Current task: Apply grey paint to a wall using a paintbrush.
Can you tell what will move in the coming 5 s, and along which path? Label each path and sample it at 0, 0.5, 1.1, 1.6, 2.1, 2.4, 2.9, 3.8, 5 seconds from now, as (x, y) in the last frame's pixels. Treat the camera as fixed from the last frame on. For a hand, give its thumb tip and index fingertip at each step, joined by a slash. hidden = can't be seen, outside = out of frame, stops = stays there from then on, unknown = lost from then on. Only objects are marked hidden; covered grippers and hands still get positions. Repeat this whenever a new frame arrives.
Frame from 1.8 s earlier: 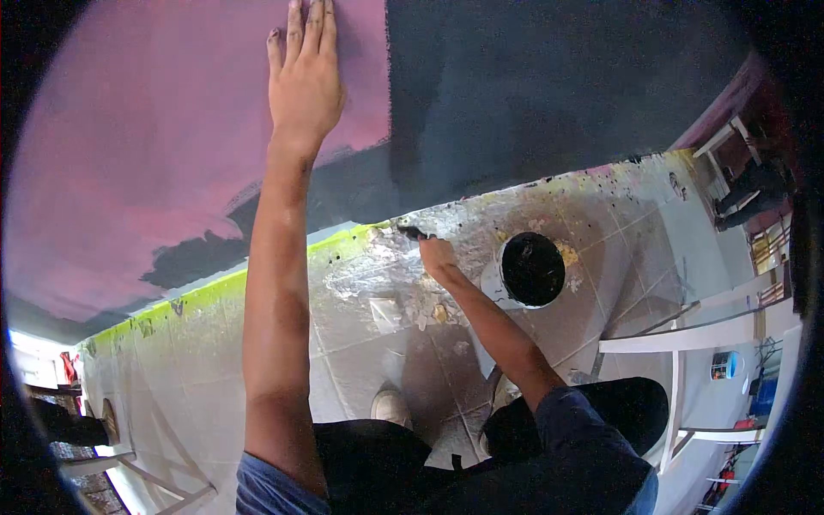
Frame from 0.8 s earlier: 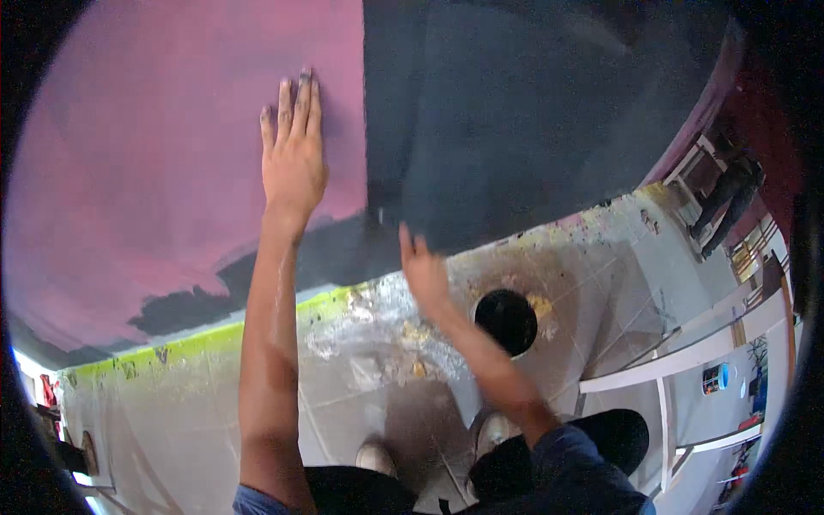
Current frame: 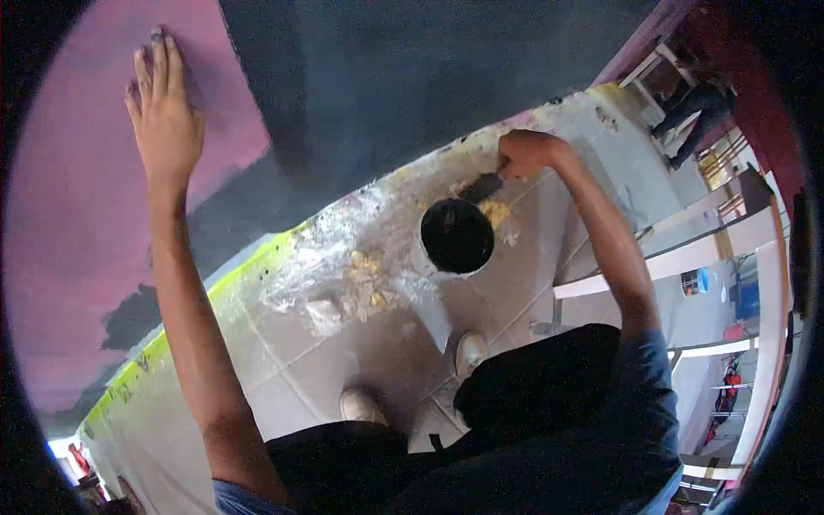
paintbrush with blue handle: (493, 180) (453, 234) (468, 227) (463, 223) (488, 147) (369, 3) outside (286, 39) (304, 1)
right hand: (498, 177)/(503, 175) (461, 247)/(461, 242) (486, 229)/(489, 225) (477, 235)/(481, 227) (503, 154)/(505, 150) (411, 14)/(416, 15) outside (334, 48)/(326, 35) (347, 5)/(355, 5)

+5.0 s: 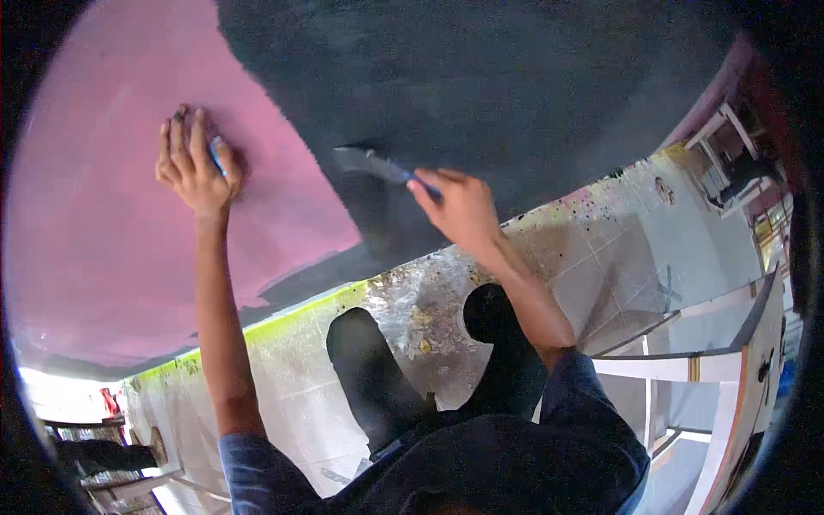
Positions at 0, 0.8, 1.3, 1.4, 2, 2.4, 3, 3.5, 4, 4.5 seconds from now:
paintbrush with blue handle: (389, 171) (397, 199) (558, 160) (533, 176) (509, 172) (404, 222) (432, 209) (451, 201) (459, 211) (445, 203)
right hand: (419, 186)/(427, 174) (425, 212)/(433, 200) (563, 179)/(567, 177) (537, 193)/(542, 189) (518, 190)/(524, 186) (427, 234)/(433, 225) (516, 218)/(519, 214) (465, 212)/(469, 206) (455, 233)/(455, 227) (453, 225)/(453, 212)

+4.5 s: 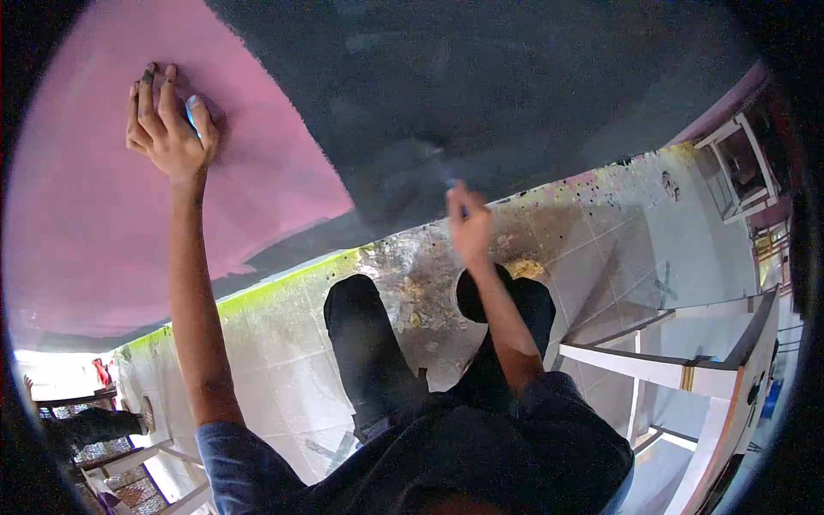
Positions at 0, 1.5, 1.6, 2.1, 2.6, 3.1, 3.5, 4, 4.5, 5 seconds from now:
paintbrush with blue handle: (445, 174) (479, 133) (457, 139) (551, 120) (480, 116) (579, 97) (562, 75) (348, 92) (588, 60) (357, 52)
right hand: (452, 197)/(453, 183) (496, 158)/(496, 152) (470, 167)/(472, 158) (555, 132)/(559, 125) (481, 143)/(486, 133) (581, 105)/(586, 104) (558, 101)/(560, 105) (378, 136)/(382, 113) (593, 77)/(598, 80) (392, 92)/(400, 75)

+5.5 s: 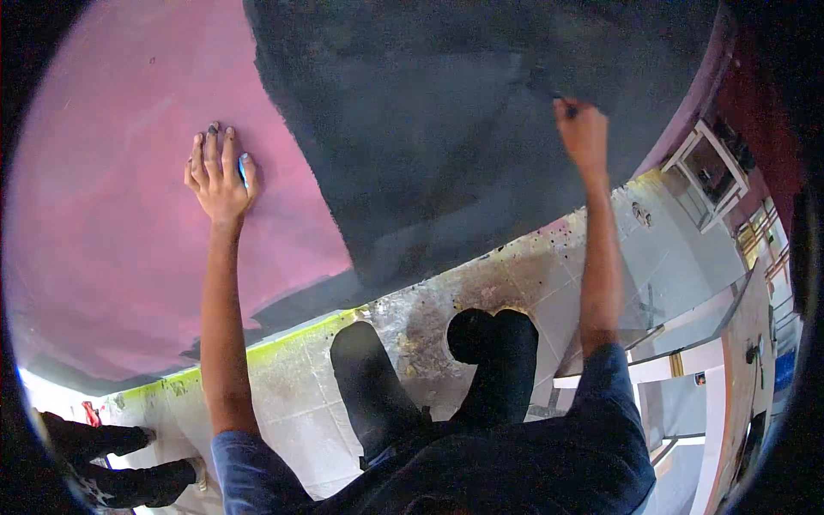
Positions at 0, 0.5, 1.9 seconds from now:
paintbrush with blue handle: (552, 94) (423, 96) (369, 128)
right hand: (556, 100)/(562, 104) (437, 124)/(441, 126) (392, 172)/(396, 145)

